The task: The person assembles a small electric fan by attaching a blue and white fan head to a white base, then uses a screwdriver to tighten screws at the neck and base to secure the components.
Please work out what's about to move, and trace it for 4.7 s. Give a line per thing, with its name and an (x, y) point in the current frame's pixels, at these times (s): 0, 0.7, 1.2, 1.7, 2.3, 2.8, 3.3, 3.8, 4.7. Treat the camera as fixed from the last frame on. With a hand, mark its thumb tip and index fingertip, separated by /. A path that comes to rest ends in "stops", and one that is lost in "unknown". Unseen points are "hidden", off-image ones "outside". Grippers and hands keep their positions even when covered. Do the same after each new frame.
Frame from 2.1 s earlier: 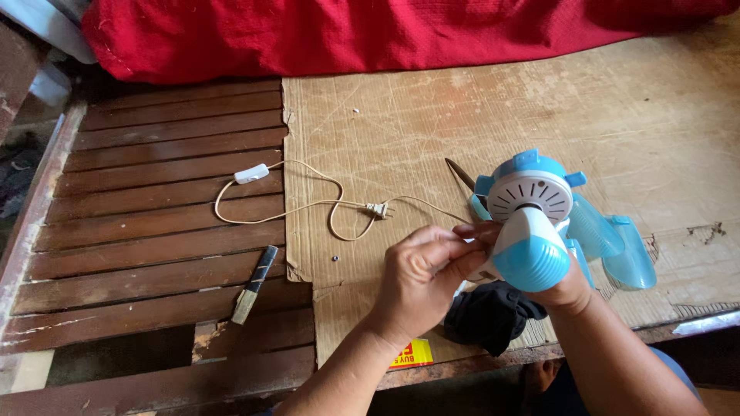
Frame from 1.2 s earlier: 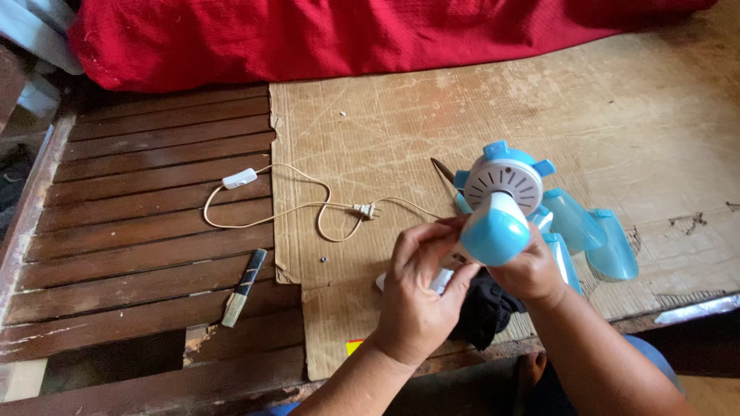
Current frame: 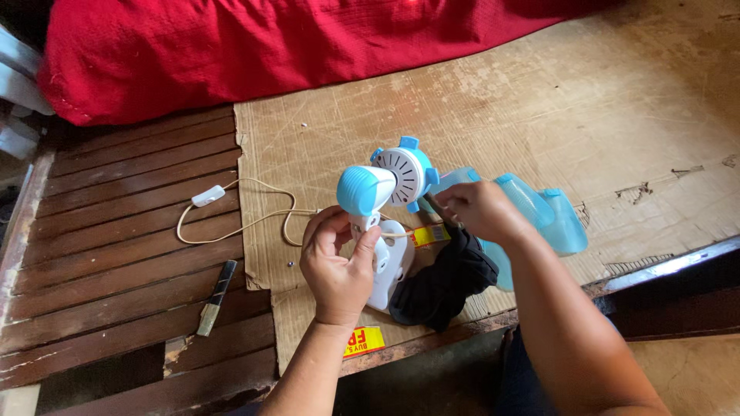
knife with dark handle: (429, 210) (459, 154) (445, 179) (485, 253) (471, 252) (468, 253) (470, 255) (467, 268) (469, 254)
right hand: (446, 203)/(436, 199) (467, 182)/(480, 170) (443, 213)/(456, 198) (526, 285)/(513, 247) (513, 280)/(504, 253) (510, 282)/(498, 253) (515, 285)/(498, 261) (515, 300)/(500, 271) (529, 276)/(518, 265)

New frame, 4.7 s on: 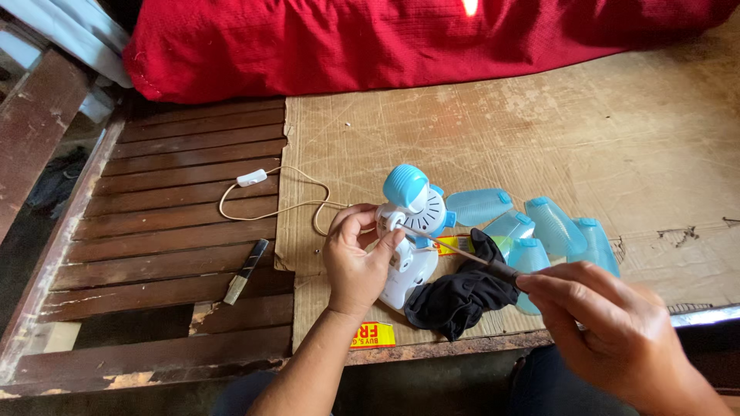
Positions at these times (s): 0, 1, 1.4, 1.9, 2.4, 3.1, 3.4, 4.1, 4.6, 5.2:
right hand: (541, 294)/(530, 280) (525, 304)/(517, 287) (523, 296)/(522, 279) (529, 291)/(526, 284) (527, 294)/(524, 284) (513, 296)/(515, 279) (530, 296)/(514, 284) (516, 289)/(521, 272) (539, 292)/(520, 276) (517, 290)/(519, 280)

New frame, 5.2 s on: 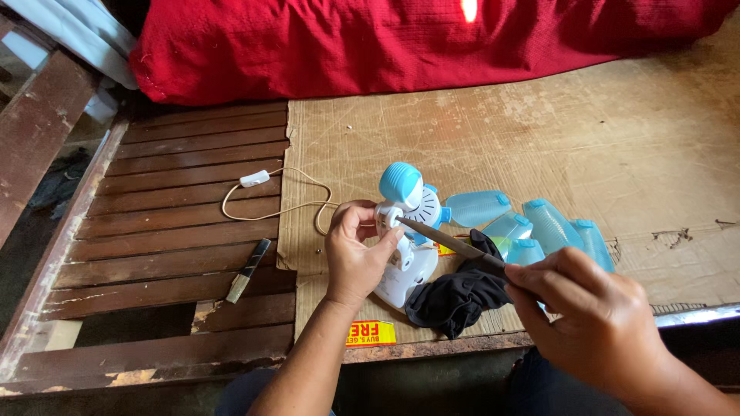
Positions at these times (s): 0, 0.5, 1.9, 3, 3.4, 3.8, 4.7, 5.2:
knife with dark handle: (480, 255) (480, 256) (482, 261) (480, 255) (482, 256) (479, 263) (488, 264) (520, 214)
right hand: (514, 285)/(516, 275) (517, 290)/(509, 272) (505, 286)/(511, 275) (510, 278)/(516, 280) (514, 279)/(518, 271) (507, 287)/(511, 280) (515, 287)/(520, 266) (525, 225)/(524, 215)

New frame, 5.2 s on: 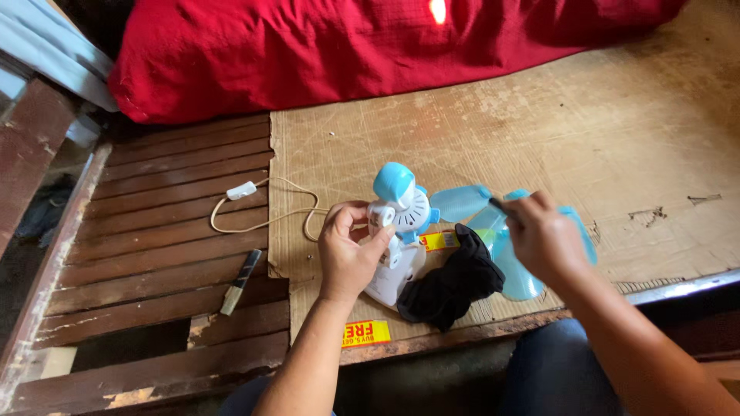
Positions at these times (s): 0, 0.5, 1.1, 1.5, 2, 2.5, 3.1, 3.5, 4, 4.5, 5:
blue and white electric fan: (395, 213) (409, 213) (403, 205) (394, 205) (391, 204) (403, 203) (421, 203) (406, 202) (418, 203) (417, 195) (421, 194)
knife with dark handle: (498, 205) (482, 213) (463, 222) stops
left hand: (390, 228)/(373, 216) (399, 233)/(383, 218) (401, 235)/(384, 218) (398, 235)/(384, 213) (399, 232)/(383, 208) (403, 234)/(392, 212) (380, 270)/(372, 239) (394, 273)/(374, 246) (397, 265)/(374, 243) (396, 259)/(380, 241) (395, 260)/(382, 244)
right hand: (507, 216)/(505, 206) (427, 195)/(412, 198) (421, 172)/(446, 161) (400, 171)/(427, 140) (420, 162)/(432, 126) (401, 253)/(398, 216) (392, 249)/(387, 229) (385, 248)/(380, 234) (394, 246)/(377, 211) (393, 243)/(383, 211) (393, 240)/(384, 205)

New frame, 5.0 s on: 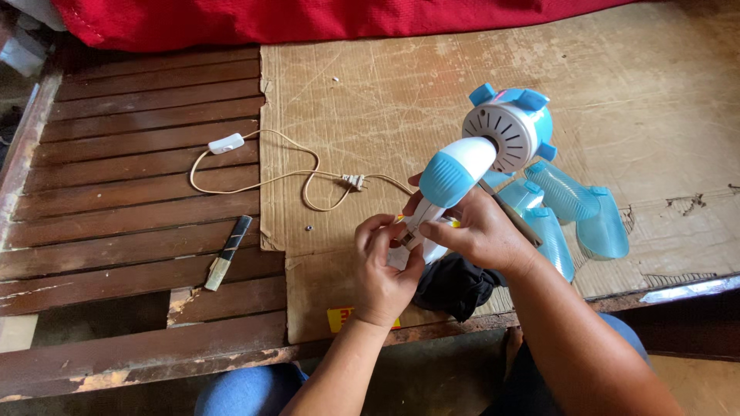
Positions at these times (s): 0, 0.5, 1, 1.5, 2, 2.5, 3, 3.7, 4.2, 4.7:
blue and white electric fan: (458, 173) (463, 172) (472, 177) (475, 170) (472, 176) stops
left hand: (417, 247)/(403, 228) (413, 250)/(401, 230) (416, 245)/(397, 229) (413, 244)/(398, 228) (297, 225)/(301, 212) (310, 225)/(312, 230) (392, 231)/(392, 224) (397, 241)/(400, 231) (399, 241)/(403, 230) (402, 241)/(399, 238)
right hand: (423, 229)/(412, 184) (424, 230)/(415, 181) (430, 234)/(422, 181) (428, 236)/(420, 205) (426, 238)/(418, 209) (427, 241)/(419, 211) (425, 241)/(419, 212) (429, 244)/(421, 213) stops

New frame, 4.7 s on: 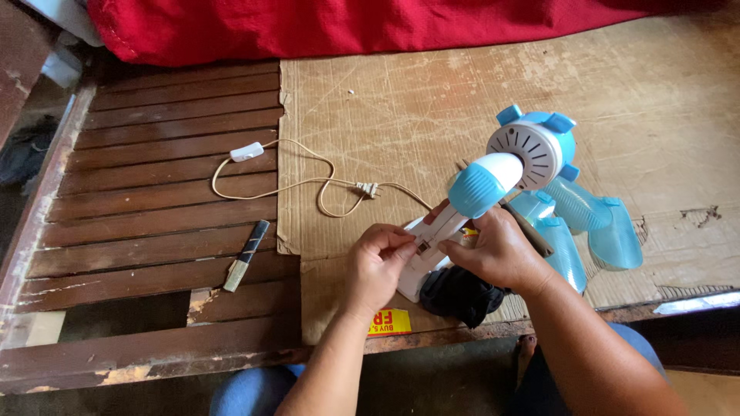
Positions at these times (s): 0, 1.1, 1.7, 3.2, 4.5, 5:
blue and white electric fan: (484, 186) (492, 193) (502, 193) (501, 219) stops
left hand: (415, 244)/(412, 241) (380, 214)/(385, 215) (385, 244)/(390, 239) (395, 252)/(398, 241) (399, 249)/(398, 233) (395, 254)/(398, 247)
right hand: (442, 247)/(436, 215) (442, 247)/(435, 220) (447, 247)/(445, 219) (436, 269)/(427, 244) stops

